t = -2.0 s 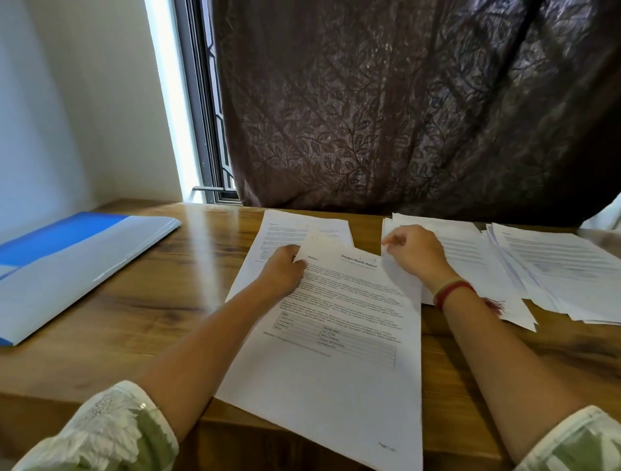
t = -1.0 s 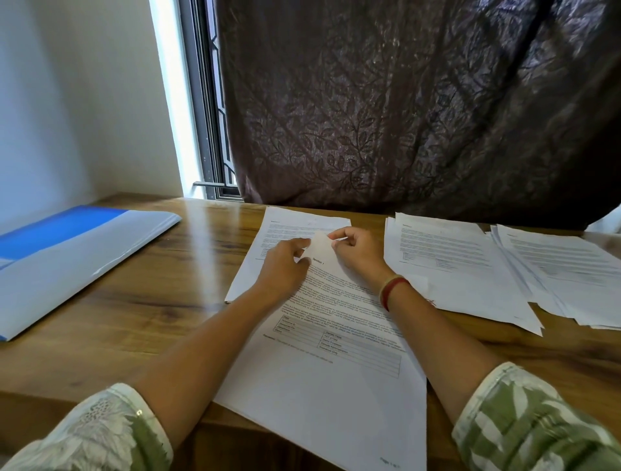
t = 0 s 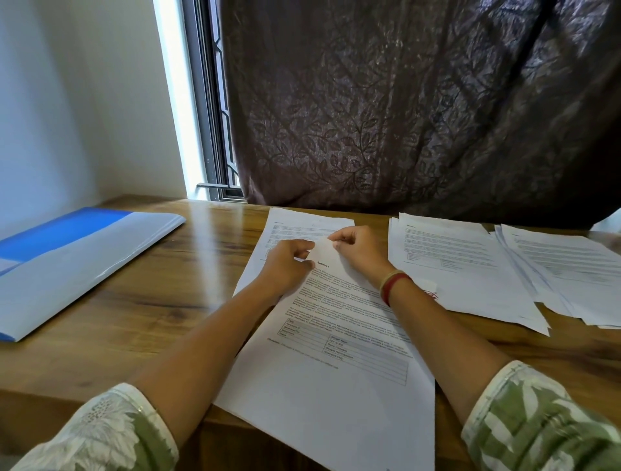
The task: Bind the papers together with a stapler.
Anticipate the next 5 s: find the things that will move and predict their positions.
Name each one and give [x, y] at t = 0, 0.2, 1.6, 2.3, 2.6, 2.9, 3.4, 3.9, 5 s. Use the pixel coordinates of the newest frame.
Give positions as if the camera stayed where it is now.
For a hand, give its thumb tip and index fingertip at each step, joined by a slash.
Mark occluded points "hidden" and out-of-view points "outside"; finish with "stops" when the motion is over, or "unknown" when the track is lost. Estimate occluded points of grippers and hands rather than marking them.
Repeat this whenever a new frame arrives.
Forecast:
printed paper set with title: [337, 350] [337, 350] [339, 353] [347, 357] [416, 362] [512, 386] [530, 391] [423, 353] [306, 364]
small blue stapler: hidden hidden hidden hidden outside outside outside [608, 182] [306, 221]
left hand: [314, 260]/[313, 240] [312, 258]/[313, 241] [312, 248]/[315, 240] [340, 239]/[344, 247] [444, 238]/[444, 257] [570, 257]/[566, 271] [582, 271]/[577, 280] [416, 229]/[412, 236] [280, 252]/[284, 261]
right hand: [335, 238]/[328, 237] [335, 237]/[327, 235] [323, 236]/[322, 240] [351, 229]/[349, 238] [462, 226]/[461, 244] [611, 241]/[612, 270] outside [584, 170]/[569, 178] [312, 218]/[306, 222]

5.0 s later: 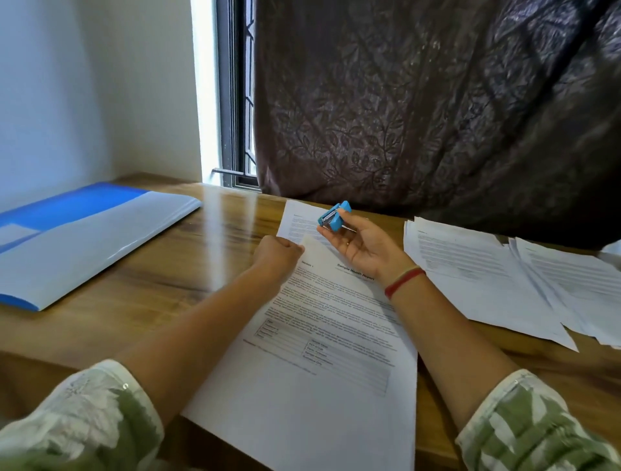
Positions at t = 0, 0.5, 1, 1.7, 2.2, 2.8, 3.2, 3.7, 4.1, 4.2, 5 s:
small blue stapler: [335, 217] [337, 223] [345, 225] [317, 239] [331, 243] [320, 239] [315, 235] [314, 238] stops
left hand: [300, 244]/[303, 254] [307, 242]/[313, 254] [312, 238]/[315, 247] [310, 244]/[314, 255] [313, 243]/[317, 253] [310, 248]/[315, 258] [310, 248]/[314, 256] [310, 249]/[315, 258] [309, 249]/[315, 256] [309, 249]/[314, 256] [311, 252]/[314, 264]
right hand: [337, 213]/[329, 217] [325, 232]/[337, 222] [331, 225]/[341, 222] [323, 222]/[326, 236] [326, 229]/[320, 229] [317, 219]/[313, 221] [319, 208]/[311, 225] [314, 212]/[306, 228] [313, 211]/[305, 229] [315, 212]/[306, 229] [312, 218]/[305, 229]

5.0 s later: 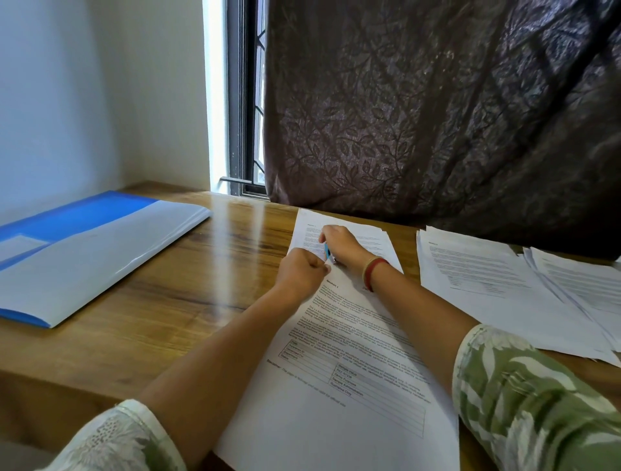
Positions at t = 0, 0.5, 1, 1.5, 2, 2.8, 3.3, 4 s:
printed paper set with title: [346, 371] [349, 370] [348, 369] [348, 366] [352, 367] [351, 360] [352, 361] [331, 329]
small blue stapler: [329, 253] [378, 244] [400, 260] [404, 258] [403, 262] [409, 263] [440, 280] [415, 283]
left hand: [325, 263]/[329, 276] [334, 265]/[332, 270] [333, 263]/[334, 269] [330, 263]/[333, 256] [337, 254]/[340, 259] [330, 245]/[332, 250] [326, 238]/[329, 247] [280, 236]/[278, 246]
right hand: [326, 228]/[319, 239] [388, 215]/[369, 229] [396, 244]/[391, 245] [395, 243]/[388, 238] [390, 247]/[381, 243] [390, 239]/[388, 245] [417, 243]/[418, 263] [379, 278]/[372, 268]

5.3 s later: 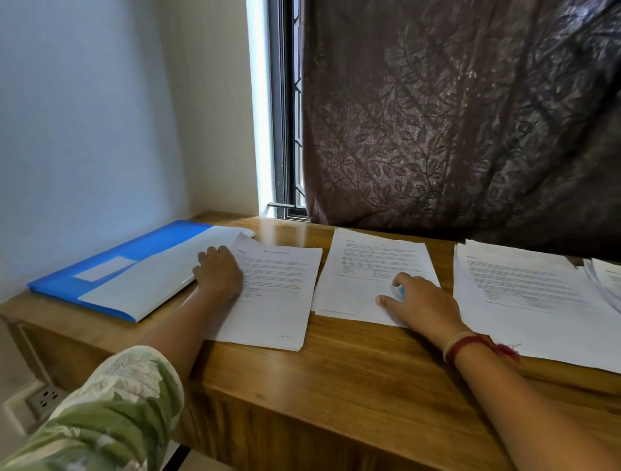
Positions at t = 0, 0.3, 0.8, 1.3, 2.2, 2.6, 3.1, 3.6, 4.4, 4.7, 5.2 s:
printed paper set with title: [264, 291] [243, 289] stops
small blue stapler: [401, 289] [423, 291] [462, 294] [505, 298] stops
stack of loose printed papers: [371, 275] [371, 275] [371, 275] [371, 278] [382, 223] [402, 323] [402, 326] [403, 322] [407, 307] stops
left hand: [230, 264]/[221, 255] [310, 238]/[303, 226] [347, 262]/[333, 256] [360, 236]/[339, 233] [348, 199]/[351, 190] [361, 286]/[359, 275] [356, 271]/[359, 262] [357, 272]/[351, 259] [354, 261]/[344, 245] [356, 261]/[341, 235] [354, 253]/[359, 253]
right hand: [376, 290]/[391, 277] [452, 264]/[468, 247] [466, 283]/[484, 265] [381, 292]/[389, 277] [459, 229]/[488, 212] [462, 260]/[451, 276] [436, 281]/[442, 267] [446, 267]/[459, 259] [466, 246]/[462, 244] [465, 241]/[456, 235] [473, 241]/[450, 248]

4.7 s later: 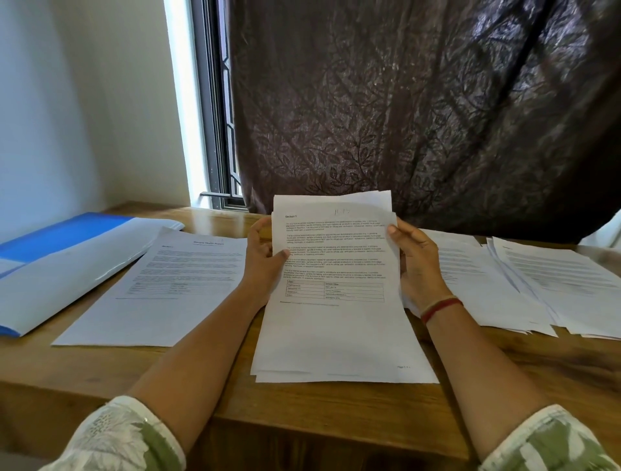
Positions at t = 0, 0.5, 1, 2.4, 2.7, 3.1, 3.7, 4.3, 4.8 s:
stack of loose printed papers: [338, 289] [336, 290] [339, 295] [339, 296] [338, 299] [329, 302] [336, 300] [332, 300] [336, 343]
single printed sheet: hidden hidden hidden hidden hidden hidden hidden [395, 202] [360, 202]
left hand: [291, 248]/[275, 222] [289, 241]/[294, 240] [291, 251]/[294, 240] [293, 249]/[292, 238] [292, 249]/[292, 240] [290, 250]/[289, 249] [291, 255]/[293, 245] [285, 259]/[286, 254] [285, 261]/[288, 262]
right hand: [390, 224]/[382, 219] [397, 224]/[378, 232] [396, 224]/[394, 223] [419, 212]/[394, 217] [405, 218]/[395, 226] [393, 238]/[394, 233] [408, 234]/[402, 243] [401, 149]/[408, 145] [434, 70]/[428, 83]

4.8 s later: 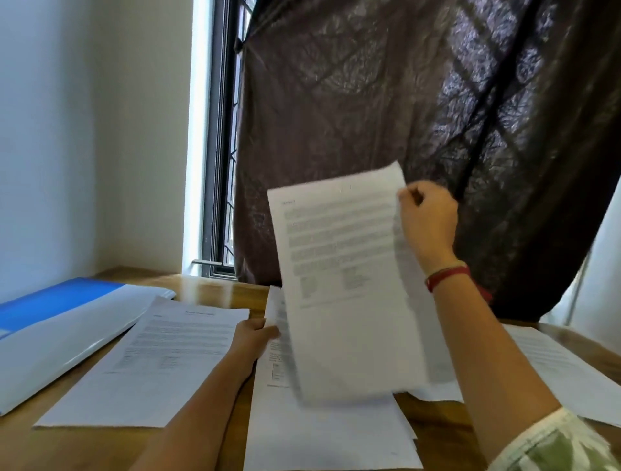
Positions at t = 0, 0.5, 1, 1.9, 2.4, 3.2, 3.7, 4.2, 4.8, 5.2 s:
stack of loose printed papers: [325, 422] [297, 355] [326, 380] [324, 385] [321, 387] [321, 390] [321, 396] [330, 388] [323, 388] [322, 392]
single printed sheet: [349, 282] [355, 417] hidden hidden hidden hidden hidden hidden hidden hidden
single printed sheet: hidden hidden hidden hidden [377, 282] [382, 290] [353, 211] [344, 391] hidden hidden
left hand: [277, 334]/[280, 335] [274, 324]/[279, 326] [278, 324]/[280, 320] [281, 324]/[286, 317] [280, 324]/[283, 320] [280, 326]/[269, 309] [280, 329]/[286, 332] [275, 317]/[283, 324] [282, 327]/[283, 321] [286, 325]/[288, 324]
right hand: [404, 187]/[401, 194] [378, 334]/[377, 334] [373, 312]/[371, 319] [376, 312]/[374, 323] [386, 306]/[377, 310] [413, 287]/[410, 293] [409, 158]/[405, 178] [375, 337]/[368, 335] [388, 302]/[388, 309] [375, 308]/[364, 312]

